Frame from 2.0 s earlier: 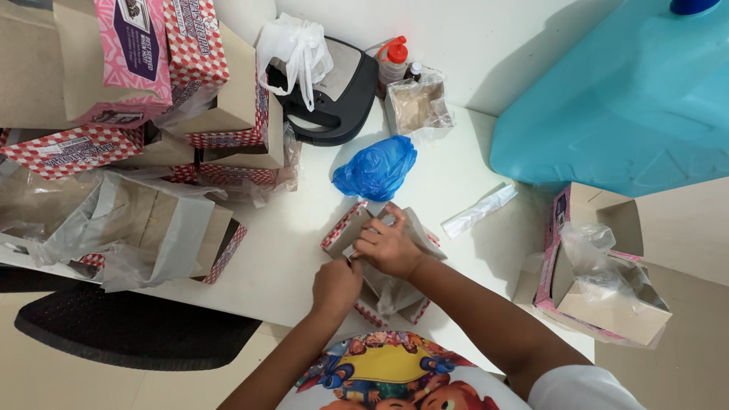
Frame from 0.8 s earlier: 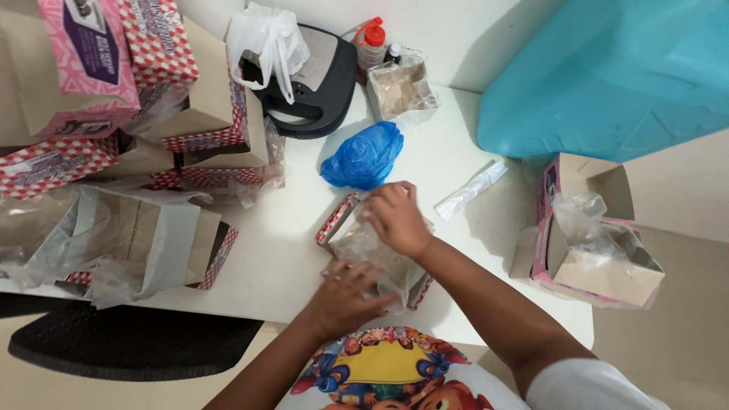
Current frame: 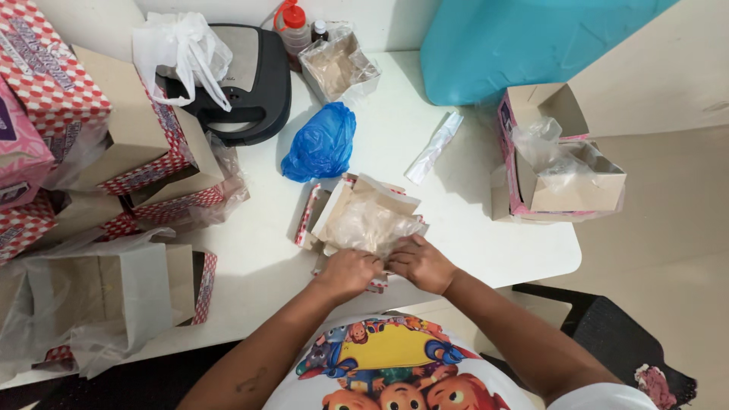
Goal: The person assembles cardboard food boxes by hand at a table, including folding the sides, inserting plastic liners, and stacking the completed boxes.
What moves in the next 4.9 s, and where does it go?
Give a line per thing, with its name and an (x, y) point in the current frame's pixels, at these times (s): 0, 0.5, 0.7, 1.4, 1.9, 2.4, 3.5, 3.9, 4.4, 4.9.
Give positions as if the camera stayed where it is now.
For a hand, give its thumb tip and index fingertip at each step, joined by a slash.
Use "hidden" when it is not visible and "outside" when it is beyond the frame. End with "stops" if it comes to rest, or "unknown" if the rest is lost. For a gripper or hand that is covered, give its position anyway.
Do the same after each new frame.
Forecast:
brown cardboard box with plastic liner: (566, 177) (566, 177) (566, 177) (537, 158) (371, 222) (364, 229) (367, 234) (369, 224) (365, 222) (358, 220)
left hand: (375, 271)/(375, 268) (381, 292)/(377, 272) (384, 294)/(380, 272) (353, 220)/(351, 211) (344, 213)/(334, 197) (343, 203)/(342, 206) (330, 212)/(324, 201) (345, 287)/(349, 249) (323, 258)/(334, 256) (331, 272)/(332, 265)
right hand: (398, 271)/(390, 266) (402, 288)/(398, 261) (448, 224)/(449, 211) (520, 213)/(512, 193) (368, 277)/(367, 257) (357, 201)/(360, 199) (352, 196)/(350, 177) (356, 279)/(353, 270) (361, 250)/(357, 252) (351, 271)/(357, 264)

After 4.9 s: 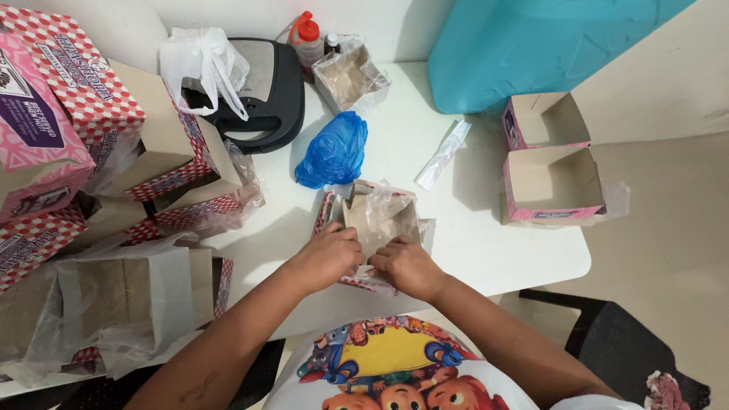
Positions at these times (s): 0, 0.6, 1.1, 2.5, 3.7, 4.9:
brown cardboard box with plastic liner: (379, 225) (374, 226) (378, 229) (385, 233) (379, 226) (387, 246)
left hand: (352, 276)/(352, 269) (332, 256)/(341, 253) (373, 269)/(383, 255) (392, 274)/(395, 268) (398, 234)/(405, 220) (398, 200)/(401, 177)
right hand: (372, 275)/(378, 268) (373, 263)/(378, 261) (436, 269)/(418, 254) (414, 257)/(411, 256) (413, 222)/(418, 218) (414, 205)/(416, 200)

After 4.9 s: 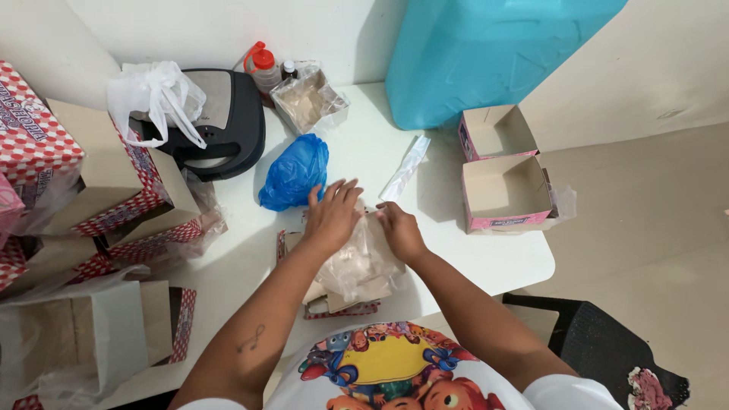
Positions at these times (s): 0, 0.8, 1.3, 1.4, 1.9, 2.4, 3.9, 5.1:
brown cardboard box with plastic liner: (351, 260) (346, 253) (360, 308) stops
pink printed cardboard box: (506, 192) (507, 186) (371, 235) (363, 236) (353, 240) (353, 258) (350, 264) (339, 274)
left hand: (361, 212)/(362, 189) (363, 273)/(371, 243) (374, 281)/(365, 265) (366, 283)/(361, 274) (343, 290)/(321, 250) (356, 289)/(348, 281) (352, 269)/(337, 261) (350, 260)/(335, 263)
right hand: (379, 215)/(382, 209) (482, 216)/(479, 217) (389, 283)/(380, 269) (386, 294)/(375, 277) (396, 243)/(398, 243) (398, 243)/(387, 206) (366, 265)/(362, 257) (360, 259)/(346, 238)

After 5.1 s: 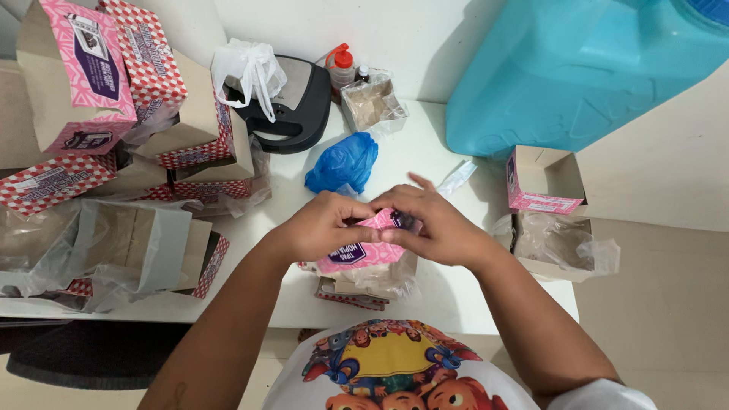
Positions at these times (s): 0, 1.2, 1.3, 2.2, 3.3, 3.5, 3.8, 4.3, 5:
pink printed cardboard box: (367, 241) (368, 225) (364, 240) (369, 248) (375, 276) stops
pink printed cardboard box: (546, 179) (546, 179) (546, 179) (546, 179) (407, 225) (402, 214) (384, 213) (387, 229) (392, 216)
left hand: (377, 238)/(363, 239) (332, 272)/(361, 260) (347, 293)/(361, 277) (359, 294)/(354, 225) (411, 244)/(412, 232) (397, 223)/(398, 220) (362, 227)/(359, 202) (369, 246)/(367, 241) (357, 221)/(360, 211)
right hand: (387, 237)/(381, 214) (423, 269)/(427, 266) (419, 283)/(422, 277) (370, 288)/(369, 237) (424, 260)/(423, 250) (417, 232)/(419, 229) (436, 220)/(438, 221) (442, 208)/(433, 157) (445, 199)/(444, 198)

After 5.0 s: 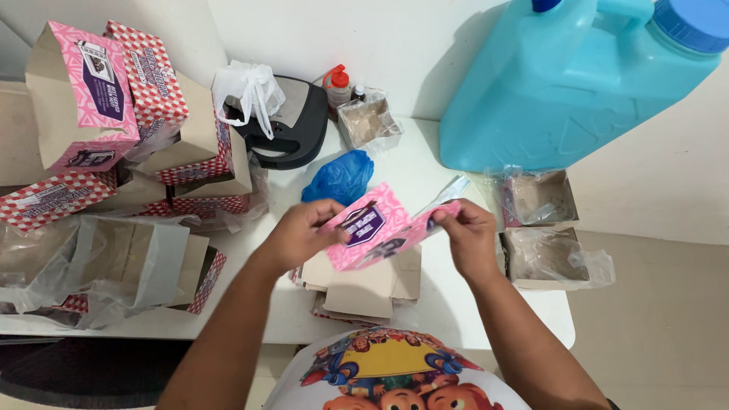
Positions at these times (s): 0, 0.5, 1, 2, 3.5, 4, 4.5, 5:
pink printed cardboard box: (385, 230) (366, 251) (380, 233) (386, 231) (368, 259) (371, 250) (366, 295) (366, 295)
brown cardboard box with plastic liner: (544, 257) (544, 257) (544, 257) (544, 257) (544, 257) (551, 259) (434, 210) (374, 227)
left hand: (351, 235)/(354, 225) (377, 258)/(372, 258) (357, 218)/(361, 215) (369, 229)/(370, 220) (356, 307)/(357, 243) (398, 270)/(401, 236) (416, 270)/(425, 241) (365, 267)/(351, 266)
right hand: (436, 214)/(435, 213) (390, 265)/(376, 229) (440, 203)/(445, 210) (414, 228)/(418, 230) (391, 281)/(392, 247) (541, 291)/(534, 286) (451, 265)/(441, 260) (394, 262)/(405, 254)

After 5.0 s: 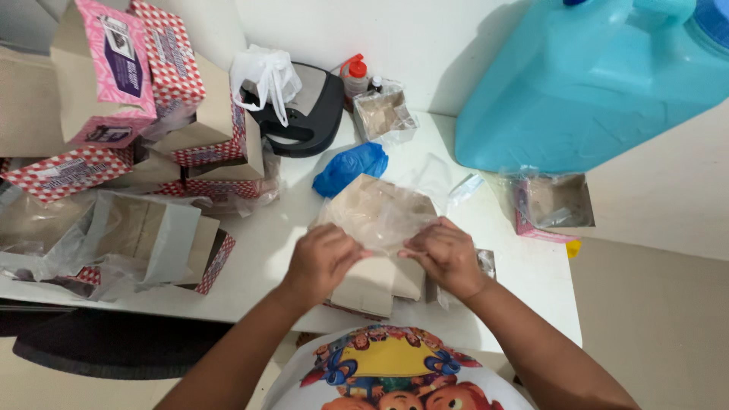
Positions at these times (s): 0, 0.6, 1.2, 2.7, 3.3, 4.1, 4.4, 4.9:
brown cardboard box with plastic liner: (379, 216) (385, 223) (369, 212) (388, 236) (388, 238) (378, 226) stops
left hand: (368, 257)/(354, 254) (326, 257)/(334, 250) (371, 254)/(376, 256) (378, 269)/(391, 245) (353, 285)/(366, 273) (363, 270)/(373, 269) (351, 275)/(385, 253) (345, 253)/(359, 250)
right hand: (398, 253)/(409, 246) (432, 259)/(423, 256) (394, 263)/(418, 259) (382, 291)/(388, 257) (412, 263)/(407, 257) (412, 271)/(406, 266) (413, 270)/(406, 272) (361, 281)/(356, 269)

